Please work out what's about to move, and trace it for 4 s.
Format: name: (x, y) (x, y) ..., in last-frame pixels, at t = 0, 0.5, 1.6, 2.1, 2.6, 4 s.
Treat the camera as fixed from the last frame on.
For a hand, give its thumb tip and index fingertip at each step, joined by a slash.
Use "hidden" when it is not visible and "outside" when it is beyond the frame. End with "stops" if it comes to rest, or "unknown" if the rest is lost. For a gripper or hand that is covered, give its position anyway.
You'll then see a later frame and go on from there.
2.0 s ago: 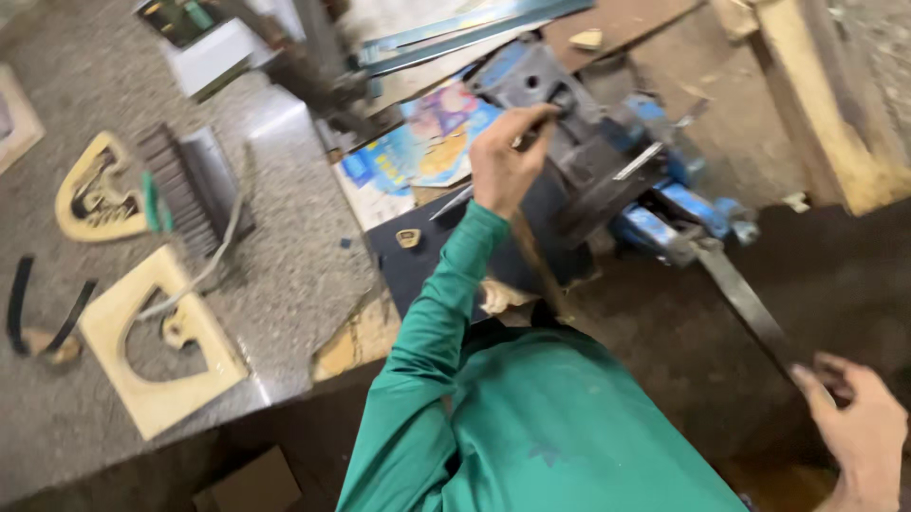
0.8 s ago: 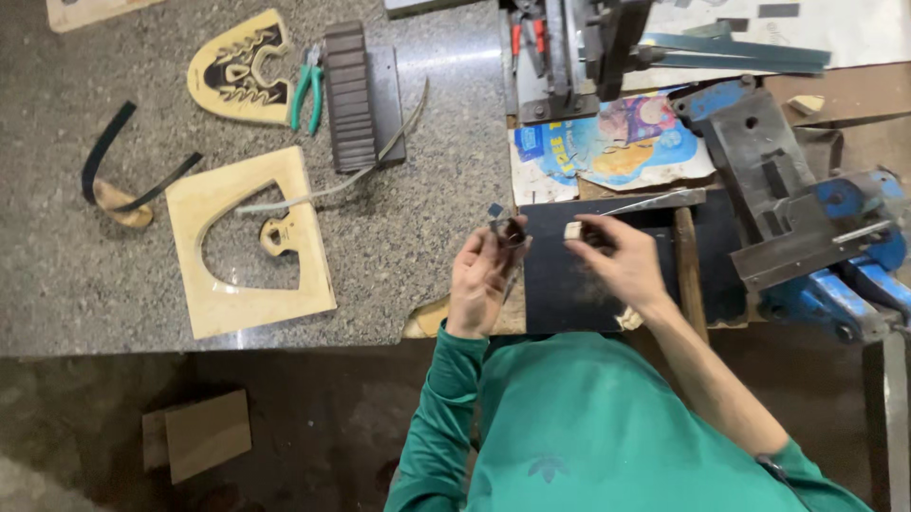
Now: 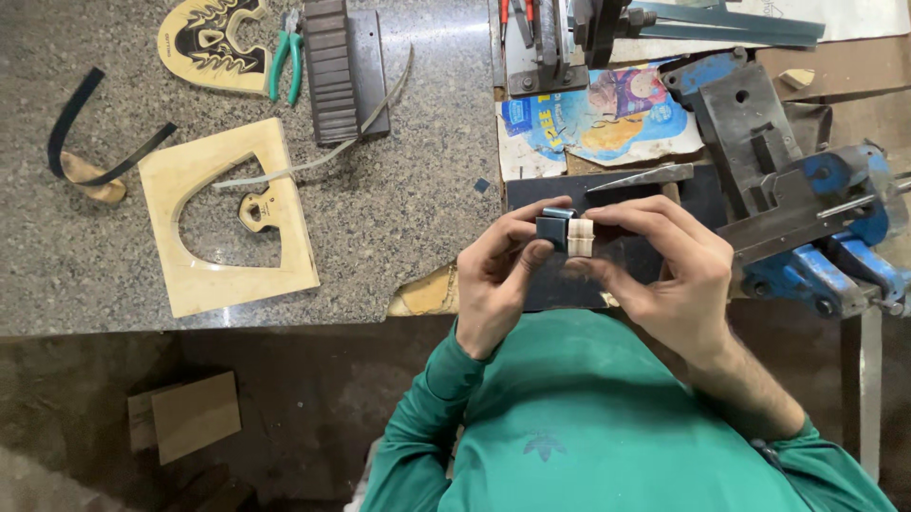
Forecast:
small bent steel strip loop: (554, 228) (577, 241) (572, 195) (698, 106) (691, 120) (687, 115)
small wooden template block with black label: (579, 238) (599, 250) (583, 234) stops
long steel lever of blue bending machine: (870, 391) (870, 391) (870, 391) (814, 370) (797, 410) (792, 387)
left hand: (546, 245)/(551, 240) (563, 257)/(565, 253) (567, 207)/(571, 194) (675, 136)/(688, 121) (668, 127)/(691, 122) (652, 116)/(678, 119)
right hand: (576, 261)/(597, 212) (586, 274)/(613, 216) (592, 253)/(607, 223) (797, 440)/(825, 447) (810, 469)/(825, 486) (797, 451)/(812, 455)

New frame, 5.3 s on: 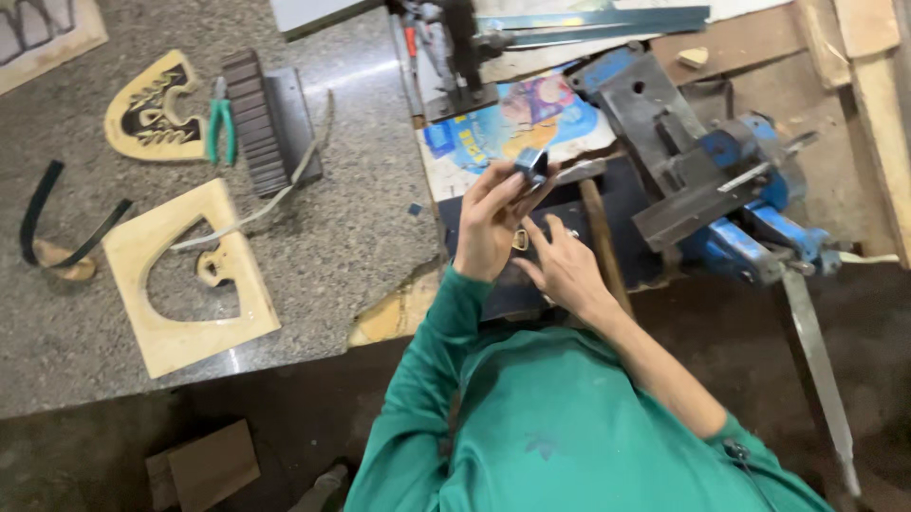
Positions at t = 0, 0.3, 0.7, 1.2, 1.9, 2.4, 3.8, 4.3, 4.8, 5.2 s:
small bent steel strip loop: (532, 166) (441, 217) (469, 240) (470, 256) (476, 233) (513, 204) (630, 139) (621, 141) (626, 134) (628, 134)
small wooden template block with black label: (521, 239) (520, 240) (487, 252) (495, 273) (516, 256) (478, 277) stops
long steel lever of blue bending machine: (817, 370) (817, 370) (817, 370) (817, 370) (817, 370) (817, 370) (752, 405) (735, 414) (750, 403) (751, 406)
left hand: (511, 182)/(521, 176) (429, 227)/(445, 220) (451, 256)/(468, 254) (459, 272)/(470, 265) (449, 252)/(460, 248) (513, 216)/(513, 203) (607, 151)/(625, 142) (599, 149)/(617, 145) (599, 138)/(620, 136) (600, 135)/(621, 136)
right hand: (525, 261)/(531, 224) (514, 250)/(511, 226) (481, 275)/(479, 234) (470, 285)/(465, 246) (486, 275)/(501, 239) (566, 312)/(574, 287) (778, 470)/(792, 484) (772, 474)/(786, 484) (782, 474)/(798, 482) (783, 480)/(800, 486)

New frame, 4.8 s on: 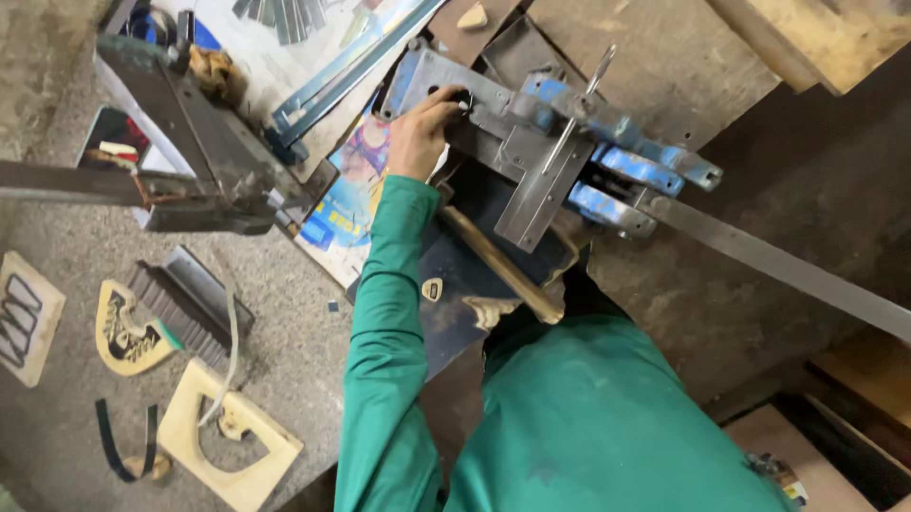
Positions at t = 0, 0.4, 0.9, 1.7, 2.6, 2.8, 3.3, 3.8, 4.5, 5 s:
small bent steel strip loop: (461, 101) (462, 102) (453, 103) (328, 334) (332, 364) (348, 359) (373, 358) (392, 360) (367, 287) (375, 309)
small wooden template block with black label: (431, 289) (431, 289) (431, 289) (447, 285) (402, 316) (415, 318) (433, 320) (444, 328) (484, 376) hidden
long steel lever of blue bending machine: (786, 265) (789, 266) (777, 275) (646, 410) stops
left hand: (439, 122)/(455, 108) (437, 119)/(455, 109) (439, 133)/(440, 117) (311, 352)/(333, 340) (340, 386)/(346, 344) (342, 393)/(354, 339) (376, 379)/(379, 334) (373, 392)/(382, 370) (377, 300)/(379, 295) (383, 322)/(380, 317)
right hand: (843, 333)/(869, 333) (847, 339)/(872, 337) (861, 323)/(896, 312) (412, 350)/(386, 332) (358, 386)/(311, 382) (362, 410)/(337, 363) (386, 384)/(371, 348) (423, 372)/(411, 322) (425, 283)/(424, 278) (564, 274)/(567, 272)

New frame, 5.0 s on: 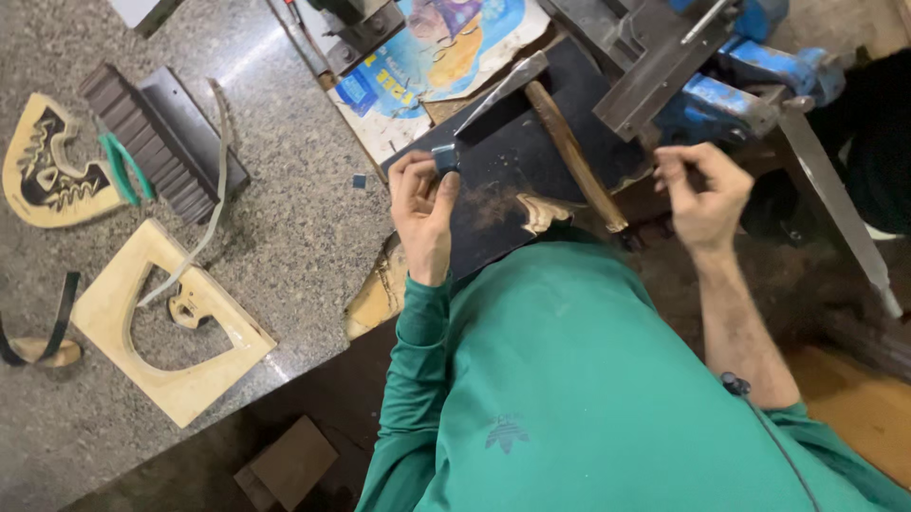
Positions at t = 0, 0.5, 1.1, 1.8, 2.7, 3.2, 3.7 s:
small bent steel strip loop: (444, 159) (547, 75) outside outside outside outside outside
long steel lever of blue bending machine: (840, 210) (828, 166) (834, 218) (823, 211) stops
left hand: (452, 175)/(445, 173) (543, 107)/(539, 79) outside outside outside outside outside
right hand: (662, 152)/(662, 154) (817, 228)/(853, 216) (817, 272)/(848, 281) (861, 272)/(891, 283) (842, 275)/(866, 280) (867, 285)/(896, 285) (861, 296)/(894, 300)

